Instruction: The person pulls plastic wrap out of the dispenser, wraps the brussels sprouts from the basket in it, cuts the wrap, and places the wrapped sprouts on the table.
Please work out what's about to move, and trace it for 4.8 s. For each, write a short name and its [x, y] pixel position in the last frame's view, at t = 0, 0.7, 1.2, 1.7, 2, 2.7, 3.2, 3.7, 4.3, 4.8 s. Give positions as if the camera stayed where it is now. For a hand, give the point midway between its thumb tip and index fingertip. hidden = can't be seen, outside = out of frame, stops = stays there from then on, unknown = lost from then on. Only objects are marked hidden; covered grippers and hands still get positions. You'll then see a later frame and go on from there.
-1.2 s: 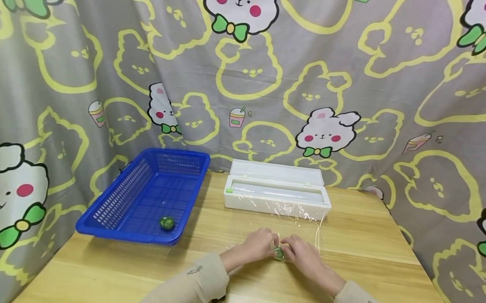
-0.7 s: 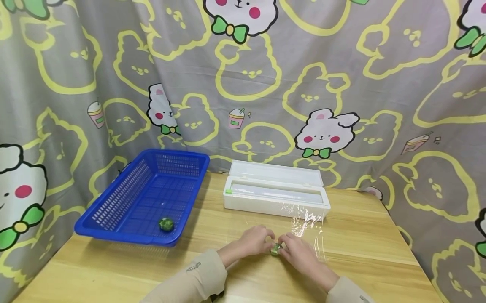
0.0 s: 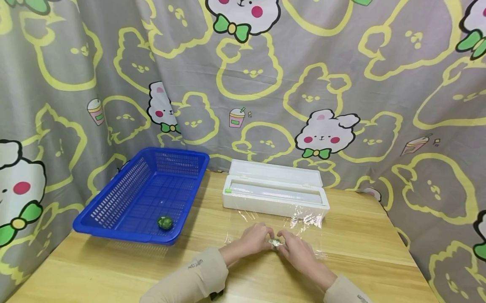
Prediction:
brussels sprout: [275, 244] [275, 239] [274, 234] [275, 231] [276, 227] [276, 223] stops
clear plastic wrap sheet: [277, 227] [276, 226] [275, 222] [276, 219] [278, 217] [277, 215] [273, 216] stops
left hand: [273, 247] [274, 239] [273, 236] [274, 234] [274, 230] [270, 223] [266, 216] [235, 189] [233, 191] [233, 193]
right hand: [278, 245] [278, 241] [278, 236] [279, 232] [278, 231] [278, 227] [277, 226] [277, 227] [275, 225] [238, 195]

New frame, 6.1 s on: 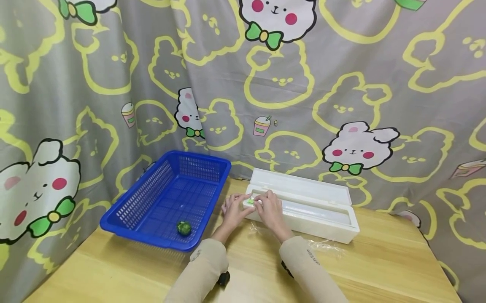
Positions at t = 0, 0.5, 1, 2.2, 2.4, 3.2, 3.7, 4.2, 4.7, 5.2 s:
clear plastic wrap sheet: [299, 237] [299, 237] [299, 237] [299, 237] [299, 237] [299, 237] [299, 235] [300, 238] [301, 244] [301, 247]
green slide cutter tab: [251, 202] [260, 203] [303, 213] [349, 224] [350, 224] hidden hidden hidden [355, 224] [355, 224]
left hand: [254, 203] [253, 203] [254, 202] [253, 201] [254, 201] [254, 201] [258, 208] [260, 214] [256, 218] [255, 220]
right hand: [254, 203] [263, 205] [307, 215] [356, 225] [357, 226] [355, 222] [343, 229] [343, 235] [344, 238] [342, 245]

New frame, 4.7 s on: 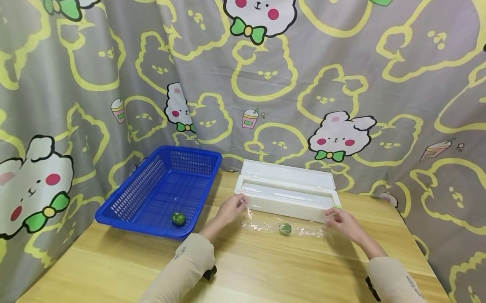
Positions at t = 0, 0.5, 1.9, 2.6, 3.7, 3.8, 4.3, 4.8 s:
brussels sprout: [285, 229] [285, 229] [285, 229] [286, 227] [285, 228] [286, 228] [282, 239] [279, 254]
clear plastic wrap sheet: [285, 222] [284, 226] [284, 227] [285, 228] [286, 229] [288, 233] [284, 246] [279, 256]
left hand: [247, 206] [246, 208] [250, 230] [251, 221] [282, 234] [282, 234] [281, 242] [277, 256]
right hand: [327, 220] [326, 227] [318, 236] [318, 242] [288, 229] [287, 229] [285, 243] [282, 259]

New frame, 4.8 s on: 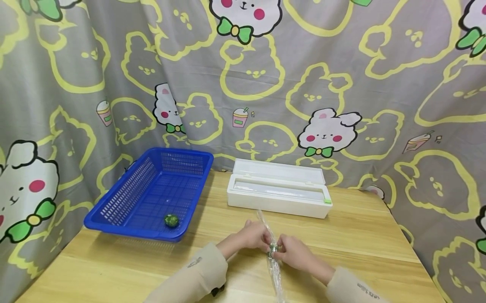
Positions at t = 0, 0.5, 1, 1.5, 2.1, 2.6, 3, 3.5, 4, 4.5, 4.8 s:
right hand: [275, 255] [279, 258] [272, 270] [276, 256] [280, 257] [276, 252] [276, 251] [281, 250] stops

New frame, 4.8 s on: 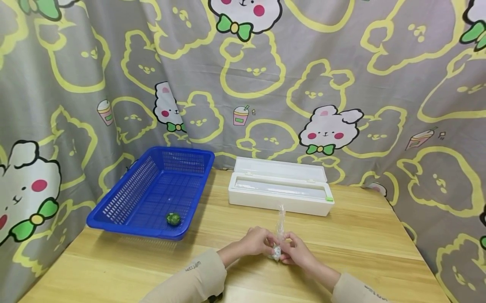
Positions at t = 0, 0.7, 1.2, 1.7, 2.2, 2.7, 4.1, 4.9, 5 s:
brussels sprout: [276, 252] [277, 252] [278, 253] [277, 253] [277, 256] [277, 253] [281, 241] [273, 244] [275, 245]
clear plastic wrap sheet: [278, 245] [277, 247] [276, 249] [276, 249] [276, 258] [275, 257] [279, 243] [273, 242] [275, 242]
left hand: [278, 252] [278, 248] [276, 249] [277, 245] [278, 254] [278, 258] [278, 231] [275, 239] [275, 240]
right hand: [281, 245] [280, 250] [282, 253] [280, 248] [280, 253] [280, 255] [281, 244] [278, 249] [279, 249]

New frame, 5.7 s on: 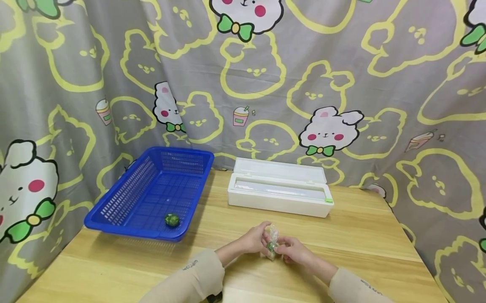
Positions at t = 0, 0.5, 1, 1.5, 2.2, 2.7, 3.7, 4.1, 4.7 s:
brussels sprout: [272, 247] [272, 245] [272, 248] [271, 251] [270, 251] [272, 251] [272, 249] [276, 250] [316, 247]
clear plastic wrap sheet: [272, 244] [272, 246] [272, 249] [271, 251] [270, 250] [272, 251] [272, 249] [276, 250] [316, 247]
left hand: [271, 241] [274, 248] [274, 251] [275, 247] [273, 251] [276, 251] [271, 240] [262, 236] [255, 223]
right hand: [276, 247] [275, 246] [275, 243] [275, 248] [274, 247] [275, 248] [268, 253] [273, 256] [313, 251]

